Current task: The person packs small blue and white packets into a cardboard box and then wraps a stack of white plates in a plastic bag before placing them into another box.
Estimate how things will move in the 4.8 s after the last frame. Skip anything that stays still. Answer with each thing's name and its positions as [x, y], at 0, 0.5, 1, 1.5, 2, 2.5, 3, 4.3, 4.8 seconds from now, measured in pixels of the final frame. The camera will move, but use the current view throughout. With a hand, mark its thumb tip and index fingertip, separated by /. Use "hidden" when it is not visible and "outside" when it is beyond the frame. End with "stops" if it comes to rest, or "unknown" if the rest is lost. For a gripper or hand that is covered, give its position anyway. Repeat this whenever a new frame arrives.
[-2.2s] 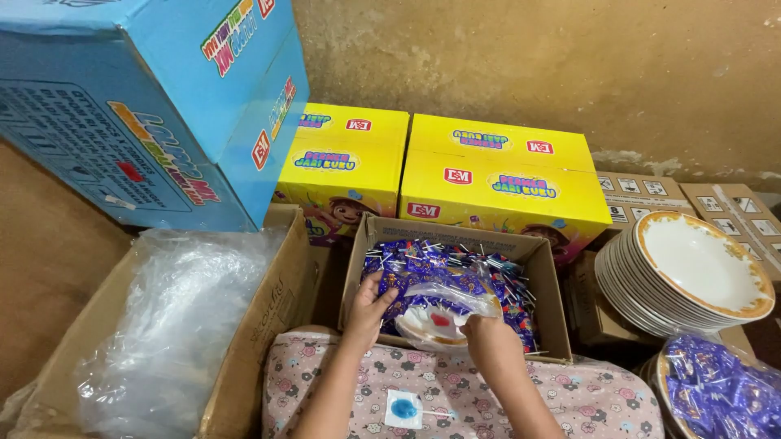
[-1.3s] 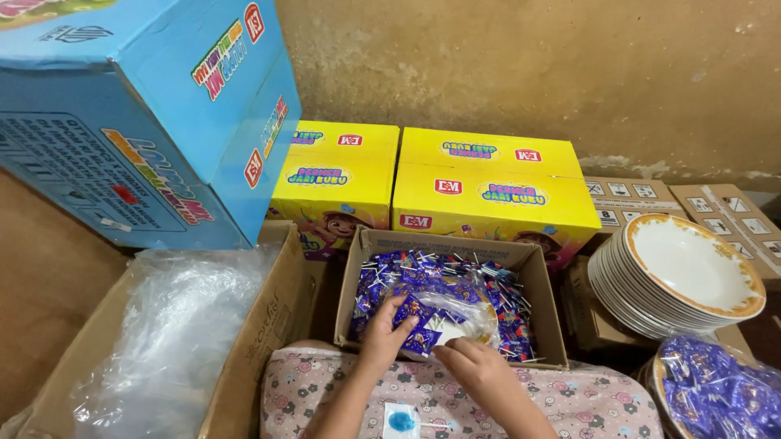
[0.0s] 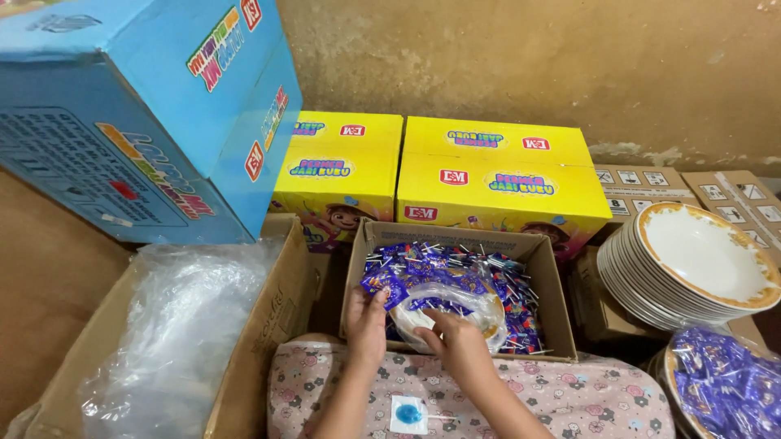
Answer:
gold-rimmed plate in a clear plastic bag: [449, 311] [449, 309] [451, 312] [464, 318] [460, 312] [459, 312] [461, 311] [465, 306] [454, 310]
small bunch of purple lollipop packets: [386, 288] [429, 314] hidden hidden hidden hidden hidden hidden hidden
handful of purple lollipop packets: hidden hidden hidden hidden hidden [374, 272] [419, 296] [433, 313] [395, 317]
left hand: [382, 292]/[376, 277] [412, 303]/[400, 287] [409, 305]/[409, 298] [400, 308]/[385, 273] [365, 297]/[375, 300] [364, 274]/[368, 288] [416, 291]/[418, 291] [439, 307]/[417, 320] [386, 297]/[401, 299]
right hand: [418, 331]/[425, 309] [464, 330]/[471, 345] [414, 325]/[409, 307] [436, 341]/[448, 313] [447, 342]/[445, 328] [461, 334]/[456, 324] [461, 320]/[459, 298] [466, 335]/[468, 336] [492, 351]/[499, 368]

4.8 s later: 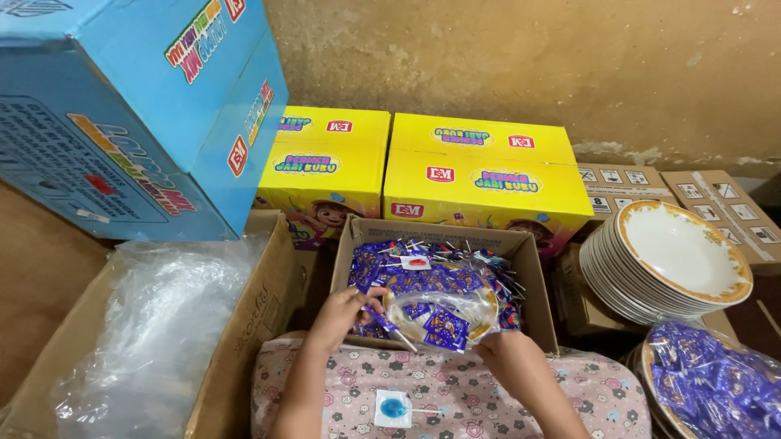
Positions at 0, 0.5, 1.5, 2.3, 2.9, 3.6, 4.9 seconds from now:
handful of purple lollipop packets: [381, 315] [376, 324] [417, 288] [418, 304] [428, 341] hidden hidden
left hand: [372, 296]/[387, 297] [363, 293]/[378, 296] [405, 310]/[422, 312] [400, 313]/[403, 276] [407, 286]/[403, 266] [441, 297]/[439, 300] [429, 287]/[438, 289]
right hand: [477, 347]/[484, 364] [418, 318]/[430, 320] [437, 322]/[426, 322] [426, 339]/[422, 348] [458, 363]/[462, 379] [453, 308]/[450, 317] [418, 324]/[412, 320]

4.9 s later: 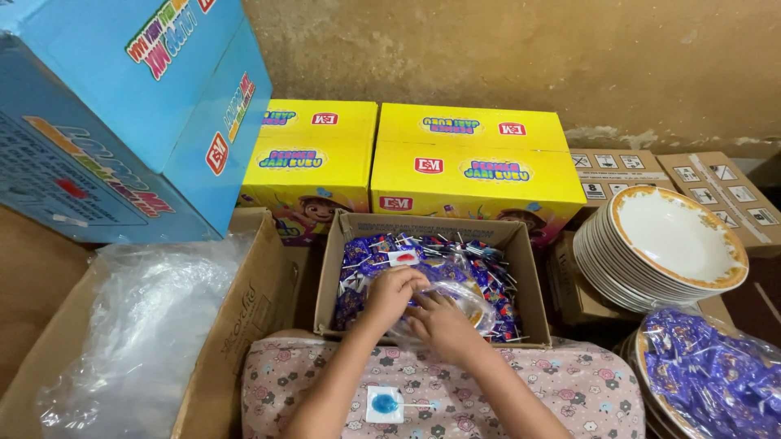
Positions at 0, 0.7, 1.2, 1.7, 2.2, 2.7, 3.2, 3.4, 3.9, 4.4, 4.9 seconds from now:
red lollipops in purple and white packets: hidden hidden hidden hidden [336, 303] [377, 333] [355, 307] [374, 304] [408, 319] [397, 316] [407, 318]
left hand: [419, 281]/[428, 283] [432, 290]/[431, 290] [388, 267]/[396, 266] [360, 307]/[366, 307] [335, 280]/[329, 271] [389, 309]/[394, 306] [348, 288]/[348, 277] [358, 289]/[361, 285] [395, 309]/[380, 286] [398, 339]/[391, 290] [405, 313]/[382, 286]
right hand: [408, 319]/[403, 315] [409, 319]/[415, 318] [417, 318]/[418, 305] [424, 348]/[431, 342] [452, 324]/[446, 317] [440, 320]/[437, 309] [417, 321]/[414, 319] [407, 325]/[408, 295] [449, 322]/[448, 320] [413, 330]/[405, 324] [487, 265]/[482, 262]

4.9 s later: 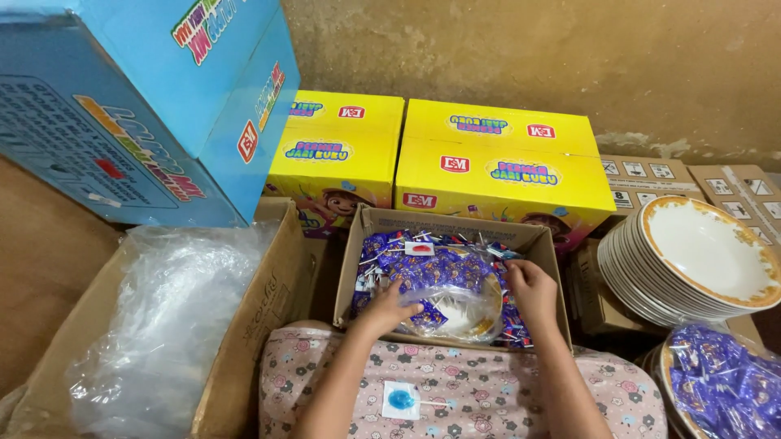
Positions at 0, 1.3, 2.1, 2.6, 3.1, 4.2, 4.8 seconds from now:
gold-rimmed plate in a clear plastic bag: [445, 298] [462, 296] [462, 296] [462, 296] [460, 295] [453, 291] [453, 285]
bunch of purple lollipop packets: hidden hidden [379, 237] [454, 225] [453, 230] hidden hidden
left hand: [427, 311]/[403, 282] [386, 255]/[379, 268] [385, 243]/[383, 247] [460, 244]/[442, 212] [443, 295]/[444, 290] [453, 285]/[451, 282] [404, 250]/[410, 243]
right hand: [509, 268]/[504, 264] [385, 257]/[386, 251] [386, 243]/[383, 233] [480, 238]/[483, 224] [510, 251]/[520, 245] [467, 312]/[457, 310] [524, 280]/[513, 271]

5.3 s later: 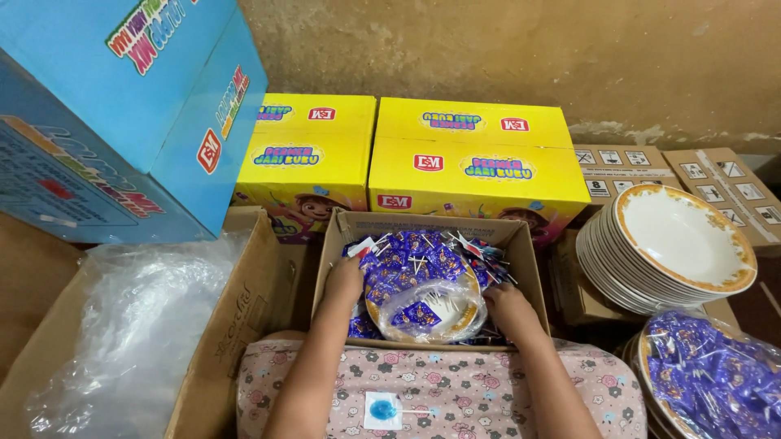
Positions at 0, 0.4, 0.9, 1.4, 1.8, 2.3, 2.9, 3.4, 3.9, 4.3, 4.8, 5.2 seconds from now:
red lollipop packet: hidden hidden [510, 280] [469, 300] hidden hidden hidden hidden hidden hidden hidden hidden
bunch of red lollipop packets: hidden hidden hidden hidden hidden hidden hidden hidden [409, 271] [405, 281] [430, 307] [444, 299]
left hand: [359, 270]/[359, 262] [394, 308]/[397, 293] [422, 309]/[426, 295] [430, 323]/[426, 318] [428, 324]/[427, 333] [426, 310]/[434, 289] [351, 278]/[357, 261] [341, 284]/[351, 260] [419, 282]/[399, 259] [411, 296]/[412, 290] [421, 319]/[422, 304] [414, 314]/[424, 287]
right hand: [487, 302]/[482, 296] [502, 298]/[497, 285] [518, 282]/[515, 281] [490, 308]/[486, 298] [448, 325]/[447, 317] [428, 325]/[425, 324] [446, 316]/[436, 306] [448, 313]/[440, 303] [432, 314]/[431, 295] [474, 320]/[472, 321] [459, 295]/[467, 296] [478, 311]/[480, 301]

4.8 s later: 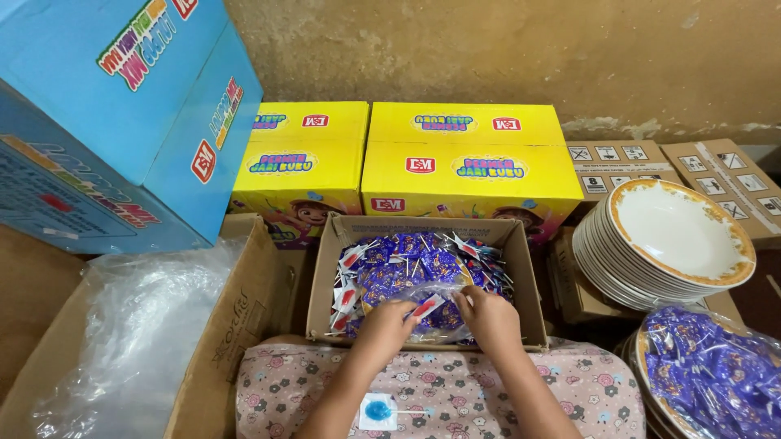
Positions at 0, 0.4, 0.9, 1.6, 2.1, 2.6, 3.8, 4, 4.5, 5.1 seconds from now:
bunch of red lollipop packets: [425, 309] [439, 301] hidden hidden hidden hidden hidden hidden hidden hidden
bunch of red lollipop packets: hidden hidden hidden hidden hidden [431, 283] [383, 289] [402, 294] [436, 302] hidden
left hand: [416, 321]/[417, 307] [409, 316]/[419, 289] [436, 320]/[440, 316] [432, 325]/[436, 312] [385, 260]/[395, 257] [412, 268]/[417, 271] [363, 282]/[365, 274] [384, 283]/[387, 276] [434, 306]/[444, 279] [412, 316]/[419, 308]
right hand: [455, 297]/[463, 297] [472, 312]/[475, 301] [466, 319]/[463, 314] [432, 320]/[429, 319] [442, 318]/[439, 314] [450, 299]/[465, 262] [414, 318]/[415, 306] [425, 298]/[418, 295] [430, 314]/[441, 316] [454, 315]/[443, 290]

